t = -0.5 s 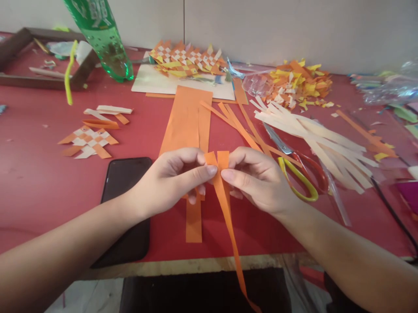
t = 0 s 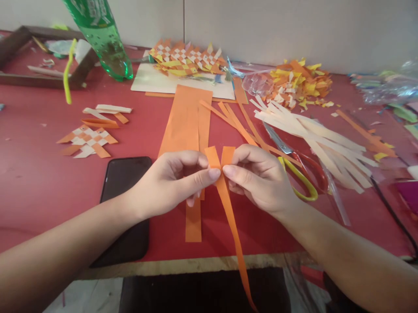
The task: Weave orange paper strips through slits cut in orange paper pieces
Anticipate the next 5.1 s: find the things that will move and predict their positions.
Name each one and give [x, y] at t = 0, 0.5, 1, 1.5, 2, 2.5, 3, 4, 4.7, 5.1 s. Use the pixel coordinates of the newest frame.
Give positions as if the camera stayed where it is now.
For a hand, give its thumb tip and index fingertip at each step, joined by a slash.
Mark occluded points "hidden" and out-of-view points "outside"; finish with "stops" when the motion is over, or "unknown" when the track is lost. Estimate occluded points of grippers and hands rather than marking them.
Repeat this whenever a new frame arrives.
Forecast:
left hand: [220, 171]/[209, 182] [217, 171]/[205, 183] [215, 167]/[203, 181] [220, 170]/[207, 183] [215, 161]/[203, 181] [219, 170]/[206, 184] [220, 169]/[210, 187] [221, 172]/[209, 188] [225, 171]/[214, 190] [221, 168]/[206, 185]
right hand: [224, 167]/[234, 175] [222, 173]/[229, 182] [222, 169]/[230, 180] [222, 172]/[226, 180] [223, 167]/[231, 176] [222, 173]/[231, 187] [224, 162]/[229, 176] [222, 164]/[229, 181] [221, 164]/[228, 179] [220, 172]/[229, 182]

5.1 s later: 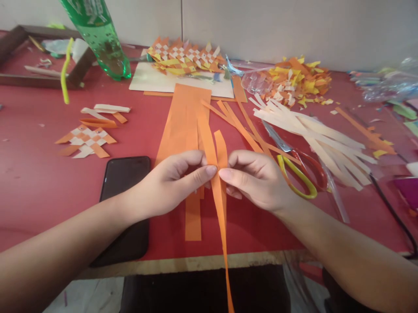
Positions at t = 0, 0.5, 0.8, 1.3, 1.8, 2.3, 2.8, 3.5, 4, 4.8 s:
left hand: [220, 167]/[205, 184] [226, 180]/[211, 191] [223, 174]/[211, 184] [222, 177]/[213, 188] [220, 169]/[217, 186] [221, 178]/[210, 188] [223, 177]/[210, 189] [223, 176]/[214, 190] [225, 174]/[220, 190] [222, 174]/[215, 186]
right hand: [218, 170]/[228, 181] [223, 162]/[231, 181] [218, 169]/[230, 186] [225, 163]/[232, 183] [219, 168]/[232, 180] [219, 171]/[235, 186] [220, 176]/[231, 188] [221, 168]/[229, 182] [221, 163]/[235, 177] [222, 168]/[233, 181]

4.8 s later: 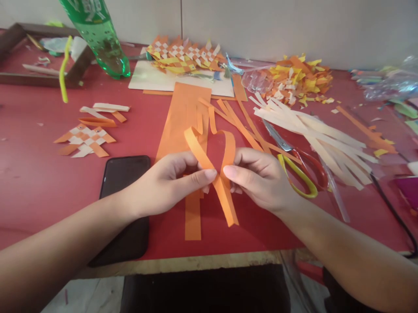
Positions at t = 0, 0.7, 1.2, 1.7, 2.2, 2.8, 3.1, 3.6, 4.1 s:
left hand: [222, 173]/[214, 185] [223, 175]/[218, 190] [224, 180]/[211, 188] [217, 169]/[204, 182] [222, 179]/[213, 191] [219, 174]/[208, 188] [219, 172]/[205, 187] [223, 175]/[211, 187] [218, 181]/[208, 193]
right hand: [221, 168]/[233, 180] [219, 174]/[225, 181] [228, 168]/[224, 180] [218, 173]/[231, 184] [222, 164]/[226, 176] [219, 174]/[225, 181] [215, 175]/[227, 181] [218, 176]/[231, 183] [220, 171]/[215, 165]

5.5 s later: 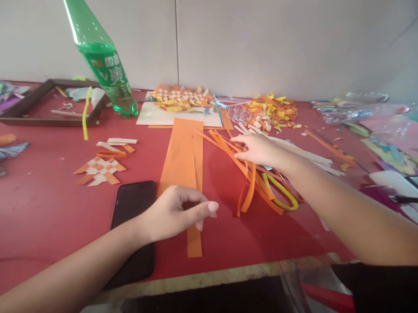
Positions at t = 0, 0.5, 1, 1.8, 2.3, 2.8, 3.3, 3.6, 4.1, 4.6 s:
left hand: [219, 204]/[212, 221] [217, 202]/[211, 220] [218, 201]/[211, 219] [180, 162]/[182, 169] [189, 169]/[190, 163] [205, 186]/[200, 188] [209, 195]/[206, 178] [204, 192]/[203, 182] [200, 187]/[199, 181] [199, 186]/[199, 183]
right hand: [236, 154]/[230, 140] [235, 151]/[230, 143] [234, 152]/[232, 133] [187, 193]/[188, 166] [204, 192]/[189, 184] [234, 176]/[227, 171] [250, 168]/[246, 168] [252, 160]/[248, 162] [217, 179]/[212, 169] [211, 191]/[208, 187]

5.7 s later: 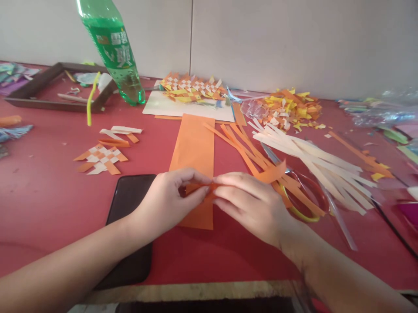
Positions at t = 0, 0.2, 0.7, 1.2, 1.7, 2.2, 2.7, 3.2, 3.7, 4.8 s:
left hand: [206, 188]/[209, 187] [206, 188]/[210, 187] [209, 193]/[210, 193] [208, 176]/[200, 178] [217, 192]/[204, 178] [218, 189]/[207, 168] [217, 190]/[208, 182] [215, 188]/[208, 184] [215, 190]/[203, 180] [213, 190]/[202, 174]
right hand: [219, 198]/[212, 198] [218, 196]/[212, 195] [221, 192]/[216, 192] [236, 185]/[237, 186] [216, 193]/[215, 187] [222, 184]/[223, 183] [223, 186]/[224, 187] [222, 189]/[220, 187] [222, 188]/[221, 192] [222, 185]/[222, 191]

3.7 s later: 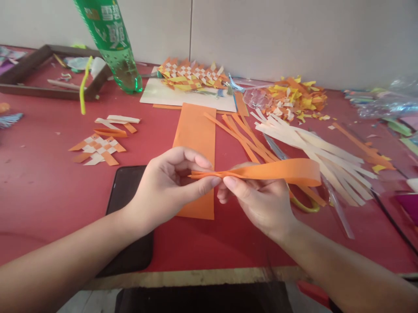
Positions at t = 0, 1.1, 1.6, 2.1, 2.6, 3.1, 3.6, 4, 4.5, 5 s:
left hand: [218, 180]/[205, 169] [215, 180]/[204, 164] [214, 173]/[194, 159] [217, 184]/[218, 171] [220, 176]/[216, 180] [224, 190]/[223, 192] [223, 185]/[218, 198] [226, 190]/[221, 205] [226, 192]/[220, 202] [223, 192]/[217, 207]
right hand: [225, 177]/[224, 182] [225, 175]/[224, 181] [227, 172]/[228, 176] [229, 172]/[229, 176] [229, 171]/[230, 175] [229, 177]/[235, 184] [232, 169]/[238, 179] [225, 179]/[227, 183] [224, 177]/[229, 184] [226, 175]/[234, 185]

